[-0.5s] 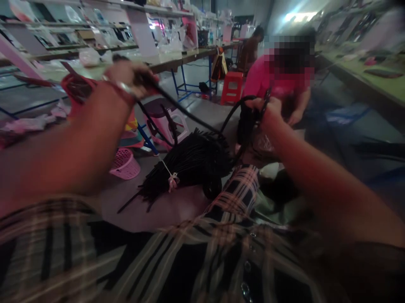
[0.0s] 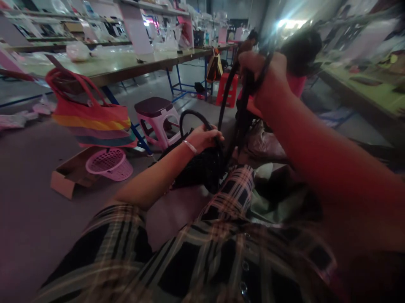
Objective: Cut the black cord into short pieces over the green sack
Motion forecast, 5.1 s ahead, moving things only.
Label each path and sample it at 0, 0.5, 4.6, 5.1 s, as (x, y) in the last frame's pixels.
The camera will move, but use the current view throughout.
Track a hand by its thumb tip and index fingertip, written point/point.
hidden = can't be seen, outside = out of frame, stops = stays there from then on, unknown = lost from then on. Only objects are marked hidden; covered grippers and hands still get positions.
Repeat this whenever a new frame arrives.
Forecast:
long black cord: (221, 139) (209, 169) (225, 190) (198, 163)
black scissors: (266, 64) (241, 114) hidden hidden
left hand: (220, 130)/(217, 128) (236, 126)/(239, 136) (209, 188)/(202, 178) (184, 135)/(184, 132)
right hand: (240, 53)/(247, 62) (232, 120)/(238, 122) unknown

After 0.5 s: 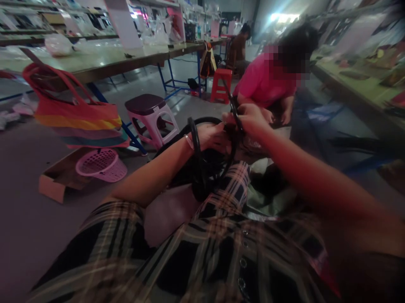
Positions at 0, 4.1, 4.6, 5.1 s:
long black cord: (202, 167) (221, 187) (192, 161) (195, 141)
black scissors: (234, 109) hidden hidden (310, 127)
left hand: (229, 122)/(232, 133) (205, 185)/(197, 176) (176, 132)/(177, 129) (183, 122)/(184, 117)

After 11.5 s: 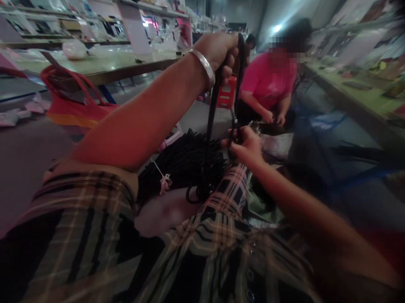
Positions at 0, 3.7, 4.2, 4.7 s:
long black cord: (213, 114) (275, 163) (244, 165) (238, 156)
black scissors: (235, 133) (401, 151) outside outside
left hand: (238, 40)/(239, 62) (241, 173)/(244, 159) (240, 173)/(246, 164) (235, 164)/(240, 154)
right hand: (228, 141)/(235, 132) (347, 149)/(344, 152) unknown

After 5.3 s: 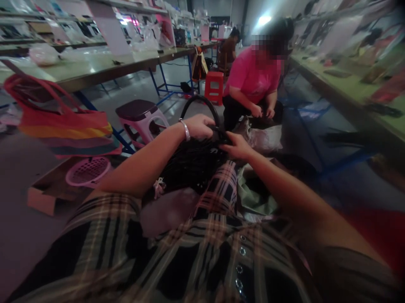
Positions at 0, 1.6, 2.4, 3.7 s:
long black cord: (217, 136) (239, 116) (241, 134) (241, 135)
right hand: (222, 146)/(223, 141) (274, 101)/(273, 99) (262, 102)/(268, 110) (245, 122)/(253, 125)

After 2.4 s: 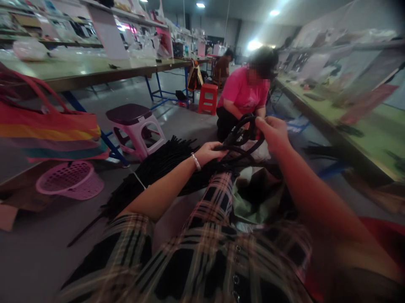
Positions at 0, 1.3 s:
left hand: (229, 153)/(228, 150) (235, 147)/(236, 136)
right hand: (257, 119)/(262, 125) (242, 135)/(249, 138)

